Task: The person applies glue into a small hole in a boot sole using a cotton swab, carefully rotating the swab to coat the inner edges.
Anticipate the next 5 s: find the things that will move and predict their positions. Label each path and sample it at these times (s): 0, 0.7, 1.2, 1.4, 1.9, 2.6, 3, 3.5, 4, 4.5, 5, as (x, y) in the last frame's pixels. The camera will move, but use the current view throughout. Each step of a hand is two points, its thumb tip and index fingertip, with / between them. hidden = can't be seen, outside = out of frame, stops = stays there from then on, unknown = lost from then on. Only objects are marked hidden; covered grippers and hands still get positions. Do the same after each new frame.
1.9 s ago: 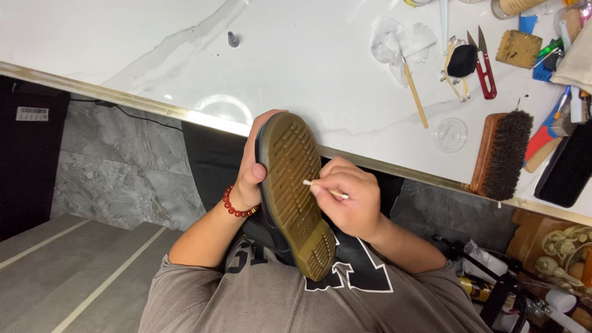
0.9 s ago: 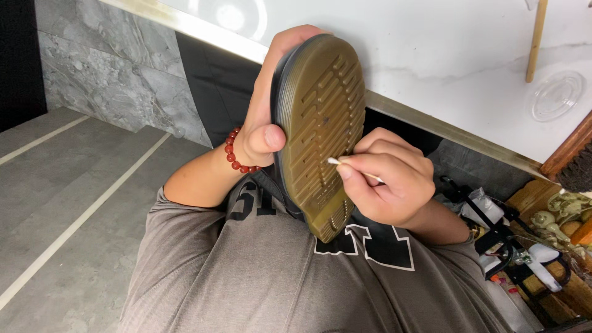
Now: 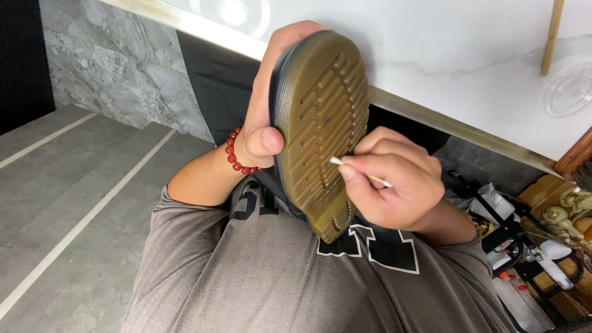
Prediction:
wooden cotton swab: (361, 172) (364, 159) (370, 154) (375, 155) (388, 139) (391, 132) (378, 154) (400, 127) (385, 149) (391, 134) (398, 134)
left hand: (278, 143)/(323, 29) (275, 143)/(316, 32) (277, 146)/(311, 39) (275, 148)/(312, 37) (278, 153)/(314, 36) (281, 148)/(318, 36) (276, 147)/(312, 40) (270, 159)/(313, 34) (276, 151)/(311, 42) (275, 145)/(314, 34) (275, 146)/(317, 36)
right hand: (343, 158)/(349, 155) (351, 145)/(359, 142) (364, 135)/(371, 135) (365, 133)/(370, 133) (366, 129)/(376, 128) (368, 129)/(376, 129) (369, 134)/(372, 136) (380, 118)/(391, 121) (369, 131)/(378, 132) (377, 129)/(378, 127) (377, 122)/(388, 119)

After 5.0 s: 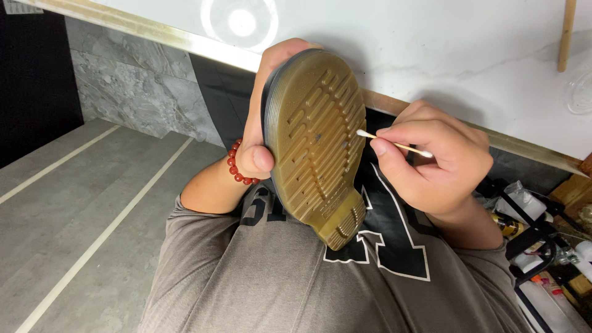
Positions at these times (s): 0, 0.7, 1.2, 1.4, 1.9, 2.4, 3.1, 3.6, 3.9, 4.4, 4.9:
black boot with amber rubber sole: (315, 149) (321, 147) (310, 151) (313, 150) (301, 154) (305, 155) (304, 151) (315, 144) (316, 140) (312, 149) (311, 146)
wooden cotton swab: (395, 143) (400, 141) (385, 160) (385, 161) (377, 160) (381, 161) (404, 141) (393, 144) (396, 142) (388, 148) (374, 162)
left hand: (269, 161)/(311, 51) (280, 166)/(317, 54) (254, 183)/(304, 57) (256, 167)/(311, 51) (213, 130)/(319, 73) (235, 148)/(331, 79) (230, 181)/(306, 115) (276, 162)/(319, 52) (272, 157)/(316, 47) (251, 151)/(323, 70) (247, 147)/(330, 76)
right hand: (374, 132)/(384, 128) (372, 123)/(380, 117) (353, 143)/(364, 133) (357, 142)/(366, 133) (346, 136)/(357, 130) (364, 132)/(371, 125) (369, 118)/(376, 119) (361, 130)/(368, 128) (360, 135)/(367, 133) (355, 132)/(363, 127) (347, 142)/(356, 137)

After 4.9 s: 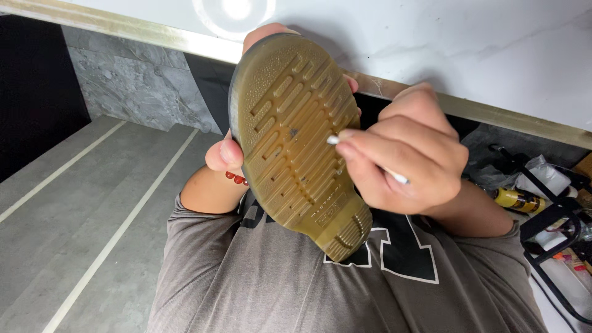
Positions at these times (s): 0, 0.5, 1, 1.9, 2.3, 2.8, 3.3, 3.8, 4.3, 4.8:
black boot with amber rubber sole: (300, 147) (303, 147) (303, 146) (301, 149) (303, 147) (308, 143) (305, 143) (306, 144) (311, 142) (306, 144)
wooden cotton swab: (368, 161) (366, 169) (374, 158) (364, 164) (345, 190) (347, 198) (333, 174) (325, 175) (301, 194) (302, 193)
left hand: (229, 155)/(316, 69) (235, 155)/(315, 70) (235, 152)/(319, 80) (237, 157)/(315, 69) (241, 153)/(316, 64) (243, 156)/(303, 61) (246, 152)/(294, 56) (248, 151)/(293, 53) (265, 153)/(301, 39) (266, 160)/(306, 35)
right hand: (339, 140)/(346, 135) (336, 147)/(346, 137) (339, 141)/(348, 135) (338, 144)/(347, 138) (323, 161)/(332, 157) (317, 170)/(327, 166) (332, 162)/(331, 160) (322, 167)/(319, 162) (312, 196)/(303, 182) (335, 212)/(317, 195)

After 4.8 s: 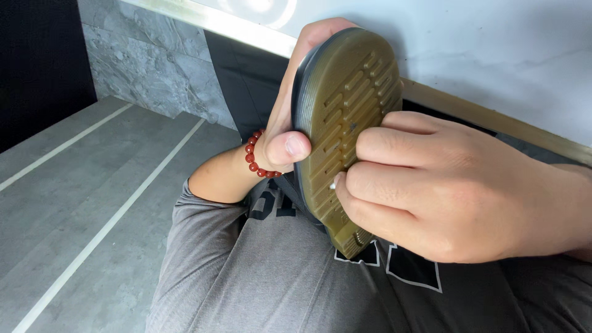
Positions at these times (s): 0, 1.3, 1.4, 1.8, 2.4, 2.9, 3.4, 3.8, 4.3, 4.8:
black boot with amber rubber sole: (340, 137) (336, 106) (316, 119) (337, 146) (319, 120) (331, 91) (323, 110) (337, 145) (347, 141) (339, 145)
wooden cotton swab: (333, 186) hidden hidden (333, 196) hidden hidden hidden (345, 191) (338, 195) (363, 166)
left hand: (302, 149)/(351, 27) (302, 138)/(345, 24) (301, 139)/(344, 25) (306, 141)/(349, 23) (305, 143)/(358, 29) (290, 148)/(356, 44) (285, 152)/(354, 53) (285, 152)/(355, 50) (283, 152)/(356, 51) (288, 150)/(360, 63)
right hand: (365, 208)/(349, 189) (364, 215)/(365, 203) (359, 218)/(364, 203) (359, 217)/(351, 186) (352, 211)/(357, 200) (332, 206)/(357, 207) (347, 200)/(353, 193) (358, 197)/(378, 195) (346, 196)/(349, 192) (373, 149)/(378, 150)

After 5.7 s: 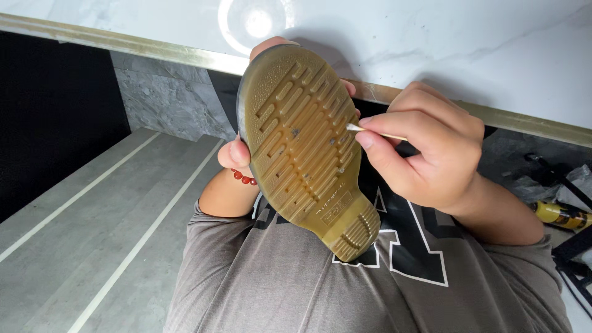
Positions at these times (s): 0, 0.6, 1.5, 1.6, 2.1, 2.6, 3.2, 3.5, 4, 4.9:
wooden cotton swab: (377, 133) (361, 146) (365, 145) (359, 148) (333, 159) (341, 133) (326, 169) (353, 146) (348, 157) (358, 147)
left hand: (238, 155)/(315, 73) (248, 163)/(304, 61) (258, 159)/(300, 56) (261, 155)/(301, 52) (257, 158)/(302, 55) (249, 158)/(302, 57) (268, 152)/(301, 55) (272, 151)/(303, 56) (278, 150)/(305, 57) (277, 154)/(310, 47)
right hand: (361, 124)/(369, 116) (347, 127)/(351, 127) (348, 126)/(352, 129) (346, 127)/(350, 130) (335, 142)/(340, 146) (338, 122)/(346, 128) (338, 159)/(341, 162) (332, 152)/(345, 157) (340, 162)/(351, 164) (347, 158)/(363, 153)

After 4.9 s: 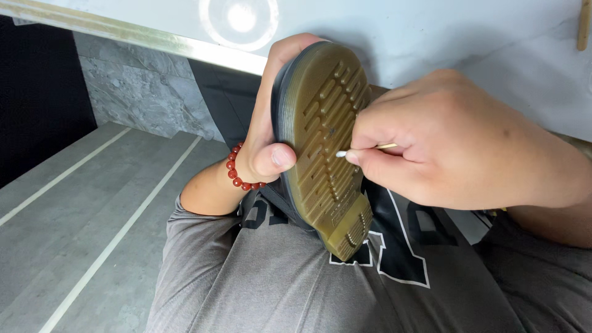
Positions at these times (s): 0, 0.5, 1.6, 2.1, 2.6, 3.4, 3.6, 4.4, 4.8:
black boot with amber rubber sole: (323, 149) (321, 149) (322, 180) (310, 189) (313, 187) (313, 175) (309, 181) (304, 182) (303, 180)
wooden cotton swab: (367, 149) (380, 124) (405, 103) (423, 125) (401, 163) (367, 160) (382, 147) (369, 164) (362, 163)
left hand: (291, 156)/(321, 44) (290, 156)/(320, 43) (274, 152)/(323, 45) (246, 170)/(335, 86) (238, 156)/(324, 65) (240, 163)/(311, 128) (238, 174)/(323, 69) (230, 190)/(314, 61) (233, 184)/(315, 78)
right hand: (356, 160)/(372, 155) (358, 142)/(370, 141) (388, 109)/(385, 109) (415, 125)/(407, 114) (399, 151)/(407, 151) (381, 144)/(382, 144) (384, 149)/(387, 149) (387, 158)/(384, 157) (368, 155)/(370, 156)

